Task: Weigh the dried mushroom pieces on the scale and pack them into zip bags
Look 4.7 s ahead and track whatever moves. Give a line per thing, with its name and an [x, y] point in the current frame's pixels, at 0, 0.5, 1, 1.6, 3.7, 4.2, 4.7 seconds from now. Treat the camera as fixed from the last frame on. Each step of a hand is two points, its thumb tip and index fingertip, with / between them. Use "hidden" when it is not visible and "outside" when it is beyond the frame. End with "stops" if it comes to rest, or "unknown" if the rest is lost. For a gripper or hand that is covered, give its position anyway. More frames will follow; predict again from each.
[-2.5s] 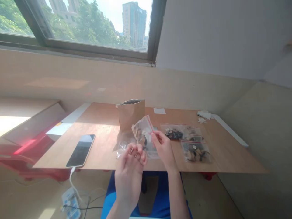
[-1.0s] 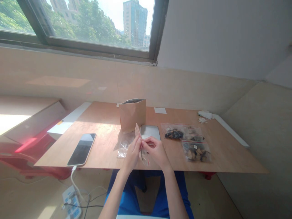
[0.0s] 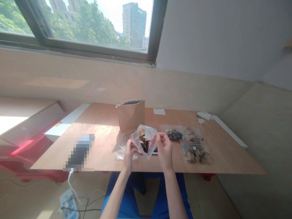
clear zip bag with red seal: [144, 141] [135, 136] [130, 137] [129, 139] hidden [130, 135] [131, 136]
handful of dried mushroom pieces: [144, 142] hidden hidden [130, 141] [133, 99] [132, 101] hidden
left hand: [132, 140]/[135, 144] [126, 135]/[134, 132] [125, 138]/[127, 136] [125, 140]/[126, 136] unknown
right hand: [157, 134]/[155, 137] [141, 136]/[135, 133] [128, 138]/[123, 134] [128, 144]/[125, 140] [135, 100]/[131, 98] [134, 102]/[130, 101] [134, 107]/[131, 109]

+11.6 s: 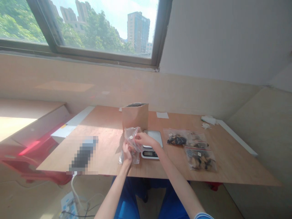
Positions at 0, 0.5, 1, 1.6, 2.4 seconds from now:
clear zip bag with red seal: [132, 139] [134, 136] [137, 132] [139, 132] [139, 134]
right hand: [136, 141]/[134, 143] [140, 139]/[138, 139] [138, 135]/[140, 139] [139, 137]/[137, 136] [135, 140]/[135, 140]

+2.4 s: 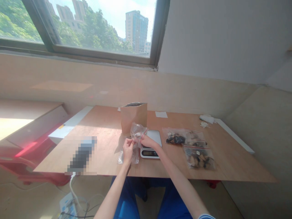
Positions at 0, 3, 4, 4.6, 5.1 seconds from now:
clear zip bag with red seal: [138, 134] [136, 139] [139, 141] [159, 143] [157, 148]
left hand: [134, 140]/[132, 142] [127, 141]/[128, 141] [130, 141]/[130, 142] [137, 142]/[138, 143] [149, 137]/[150, 140]
right hand: [135, 139]/[134, 140] [136, 105]/[133, 104] [148, 137]/[148, 139] [170, 139]/[168, 139] [166, 138]/[163, 135]

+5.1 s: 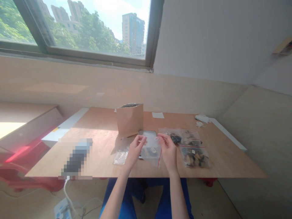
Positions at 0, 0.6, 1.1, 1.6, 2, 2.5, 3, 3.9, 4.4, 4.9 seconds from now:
clear zip bag with red seal: [151, 148] [137, 146] [137, 141] [127, 150] [125, 150] stops
clear zip bag of dark mushrooms: [174, 137] [174, 137] [174, 137] [174, 137] [174, 137] [171, 137] [167, 135] [143, 149] [143, 145] [143, 149]
left hand: [145, 138]/[146, 141] [125, 133]/[128, 137] [127, 138]/[129, 142] [120, 146]/[117, 149] [131, 148]/[131, 141] [129, 149]/[128, 144] [133, 147]/[132, 141] [133, 141]/[133, 139] [143, 143]/[143, 150] [142, 144]/[141, 151]
right hand: [161, 138]/[158, 135] [141, 154]/[142, 147] [142, 148]/[142, 147] [161, 144]/[159, 141] [169, 144]/[167, 136] [170, 142]/[168, 140] [162, 137]/[162, 135] [149, 141]/[147, 144] [144, 143]/[141, 146] [142, 144]/[142, 147]

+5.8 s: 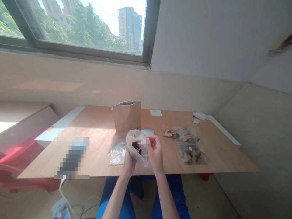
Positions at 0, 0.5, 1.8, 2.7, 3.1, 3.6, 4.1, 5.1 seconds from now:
clear zip bag of dark mushrooms: [138, 147] [136, 146] [132, 148] [127, 145] [126, 145] [127, 146] [127, 147] [127, 148]
handful of dried mushroom pieces: [136, 147] [133, 145] [134, 144] [138, 138] [140, 113] [132, 100] [129, 105] hidden
left hand: [131, 142]/[139, 142] [127, 140]/[131, 135] [127, 140]/[130, 139] [118, 141]/[122, 139] stops
right hand: [148, 138]/[148, 140] [139, 139]/[137, 137] [129, 148]/[127, 139] [134, 137]/[135, 135] [136, 112]/[138, 110] [129, 100]/[129, 97] [126, 106]/[125, 104] [126, 144]/[127, 147]

